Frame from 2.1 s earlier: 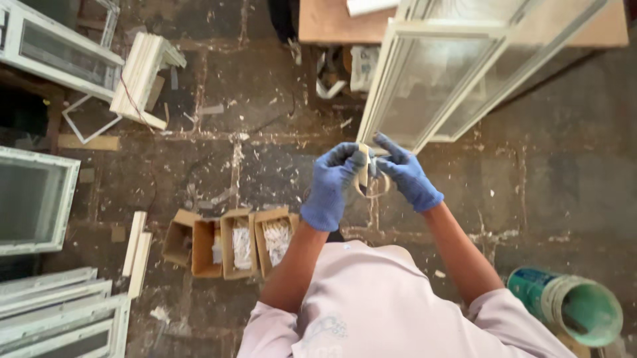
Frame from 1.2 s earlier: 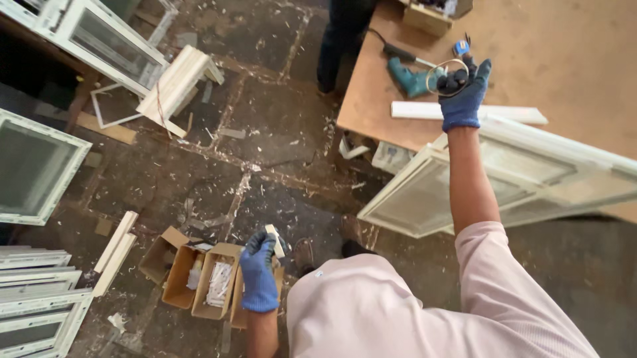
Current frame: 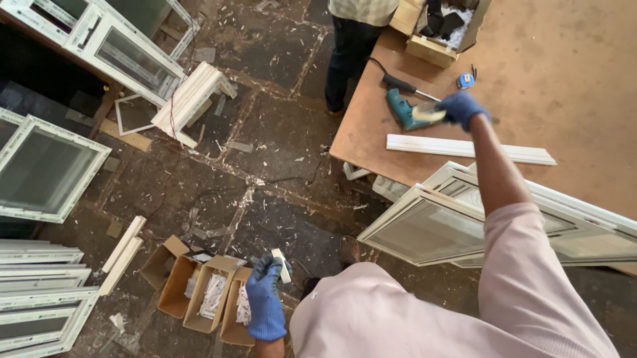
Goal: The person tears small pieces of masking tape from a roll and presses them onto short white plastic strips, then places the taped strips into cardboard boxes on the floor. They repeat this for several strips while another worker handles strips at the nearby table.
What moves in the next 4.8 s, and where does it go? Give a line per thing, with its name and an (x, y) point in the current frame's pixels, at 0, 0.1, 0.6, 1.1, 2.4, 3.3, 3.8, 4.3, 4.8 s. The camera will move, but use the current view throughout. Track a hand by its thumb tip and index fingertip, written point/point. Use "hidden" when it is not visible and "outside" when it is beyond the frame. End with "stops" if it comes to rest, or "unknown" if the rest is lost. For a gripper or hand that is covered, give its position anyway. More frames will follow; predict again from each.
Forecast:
masking tape roll: (429, 114) (442, 74) (451, 22) hidden hidden outside (402, 73) (304, 195) (284, 184)
short white plastic strip: (282, 266) (283, 266) (287, 264) (307, 233) (304, 335) (323, 175) (315, 113) (288, 203) (281, 205)
left hand: (277, 262)/(278, 256) (279, 262)/(280, 256) (280, 264)/(281, 255) (304, 228)/(301, 218) (305, 337)/(299, 326) (327, 174)/(330, 169) (327, 112)/(325, 108) (296, 211)/(301, 209) (284, 207)/(280, 197)
right hand: (417, 98)/(424, 106) (440, 68)/(437, 66) outside/(501, 13) (320, 226)/(309, 214) (309, 322)/(303, 310) outside (415, 61)/(405, 64) (311, 185)/(306, 170) (288, 190)/(289, 175)

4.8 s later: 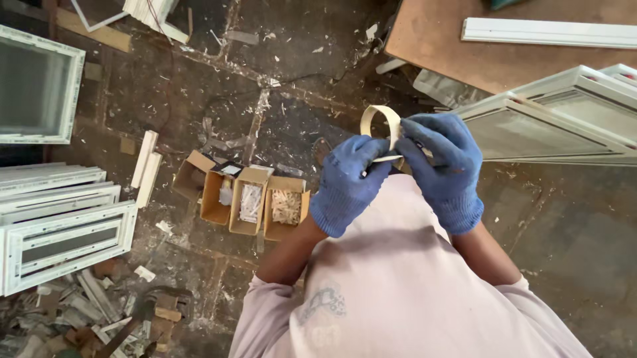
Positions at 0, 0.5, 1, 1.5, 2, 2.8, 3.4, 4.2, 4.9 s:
masking tape roll: (380, 126) (403, 104) (424, 117) (416, 113) (412, 104) (447, 116) (447, 117) (442, 126) (437, 125)
short white plastic strip: (386, 158) (385, 109) (415, 132) (400, 124) (414, 130) (409, 125) (408, 128) (405, 139) (403, 133)
left hand: (389, 160)/(386, 148) (403, 115)/(403, 112) (426, 139)/(422, 128) (416, 128)/(414, 122) (415, 136)/(418, 126) (403, 134)/(402, 125) (413, 134)/(399, 137) (416, 140)/(397, 151) (403, 138)/(394, 140)
right hand: (401, 142)/(407, 124) (436, 119)/(446, 92) (440, 130)/(452, 103) (449, 139)/(457, 123) (435, 132)/(431, 120) (434, 135)/(437, 120) (433, 135)/(438, 120) (429, 145)/(430, 131) (434, 140)/(435, 125)

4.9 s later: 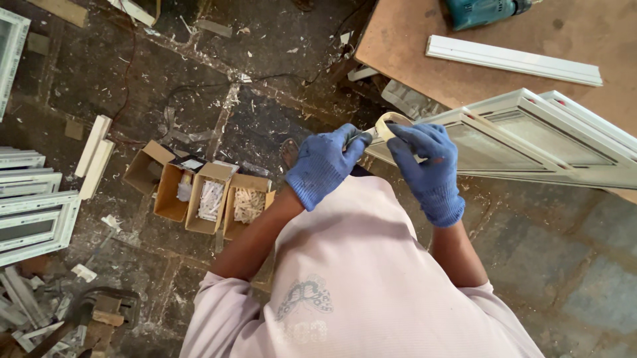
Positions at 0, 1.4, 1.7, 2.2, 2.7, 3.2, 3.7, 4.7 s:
masking tape roll: (395, 128) (383, 125) (382, 121) (383, 122) (402, 128) (373, 139) (377, 146) (375, 110)
short white plastic strip: (364, 134) (351, 131) (350, 128) (351, 128) (367, 141) (363, 139) (361, 142) (358, 148)
left hand: (364, 139)/(355, 141) (356, 135)/(348, 141) (353, 131)/(346, 136) (355, 132)/(348, 137) (371, 146)/(366, 145) (363, 148)/(363, 136) (360, 149)/(362, 141) (358, 155)/(355, 145)
right hand: (392, 142)/(393, 128) (376, 140)/(379, 121) (372, 137)/(379, 121) (372, 138)/(379, 121) (390, 147)/(385, 128) (384, 135)/(375, 125) (388, 143)/(381, 126) (386, 124)/(383, 92)

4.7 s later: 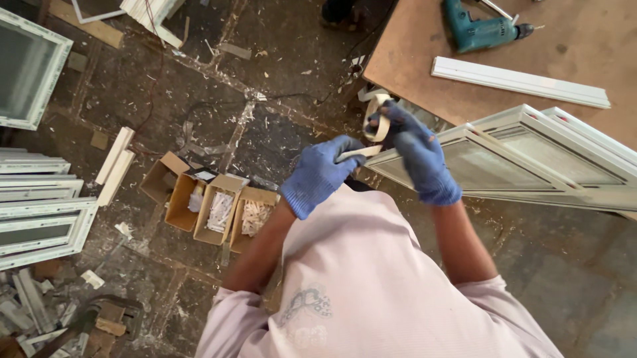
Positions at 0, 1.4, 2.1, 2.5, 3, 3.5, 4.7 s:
masking tape roll: (377, 117) (374, 124) (360, 137) hidden hidden hidden (427, 78)
short white plastic strip: (360, 153) (378, 132) (354, 141) (338, 151) (340, 153) (320, 149) (423, 92)
left hand: (360, 160)/(358, 151) (352, 131)/(359, 125) (330, 140)/(343, 115) (336, 160)/(342, 145) (333, 158)/(335, 150) (329, 153)/(328, 143) (395, 95)/(400, 101)
right hand: (386, 130)/(385, 102) (416, 120)/(389, 116) (375, 148)/(369, 137) (350, 161)/(346, 144) (339, 160)/(339, 143) (329, 153)/(329, 130) (432, 89)/(423, 65)

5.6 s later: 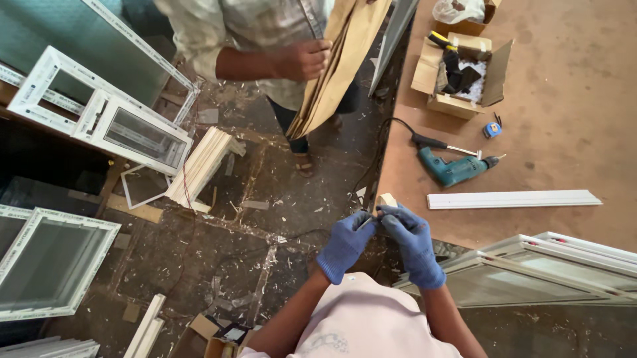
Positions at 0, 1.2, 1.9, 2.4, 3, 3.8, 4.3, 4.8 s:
masking tape roll: (386, 203) (456, 223) (463, 267) (447, 314) (460, 315) (468, 278) (502, 282) (484, 283)
short white plastic strip: (374, 216) hidden (449, 278) (434, 320) (452, 327) (454, 286) (494, 294) (471, 276)
left hand: (374, 221)/(378, 221) (410, 246)/(415, 244) (454, 281)/(458, 280) (434, 324)/(438, 325) (454, 337)/(453, 328) (468, 295)/(465, 292) (497, 301)/(495, 297) (468, 280)/(471, 277)
right hand: (387, 220)/(380, 211) (448, 236)/(449, 219) (459, 286)/(456, 269) (455, 327)/(443, 315) (466, 332)/(454, 322) (471, 287)/(460, 277) (512, 289)/(495, 286) (495, 284)/(482, 267)

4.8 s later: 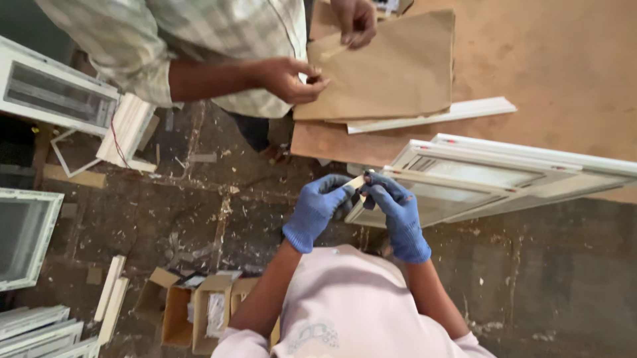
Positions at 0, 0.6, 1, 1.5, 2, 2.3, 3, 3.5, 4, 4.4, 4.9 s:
masking tape roll: (367, 189) (364, 180) (367, 181) (370, 190) (381, 196) (385, 195) (373, 192) stops
short white plastic strip: (354, 184) (352, 188) (353, 191) (355, 199) (366, 205) (370, 205) (359, 201) (360, 201) (364, 202) (365, 203) (360, 202)
left hand: (348, 187)/(354, 185) (344, 192)/(350, 192) (347, 196)/(352, 195) (348, 203)/(354, 204) (359, 207)/(363, 210) (363, 206)/(367, 208) (352, 204)/(357, 205) (353, 204)/(358, 205) (356, 205)/(362, 206) (357, 206)/(362, 207) (347, 200)/(350, 189)
right hand: (375, 188)/(367, 175) (367, 193)/(362, 178) (371, 193)/(365, 180) (373, 203)/(366, 190) (384, 209)/(379, 196) (387, 209)/(381, 195) (378, 205)/(371, 193) stops

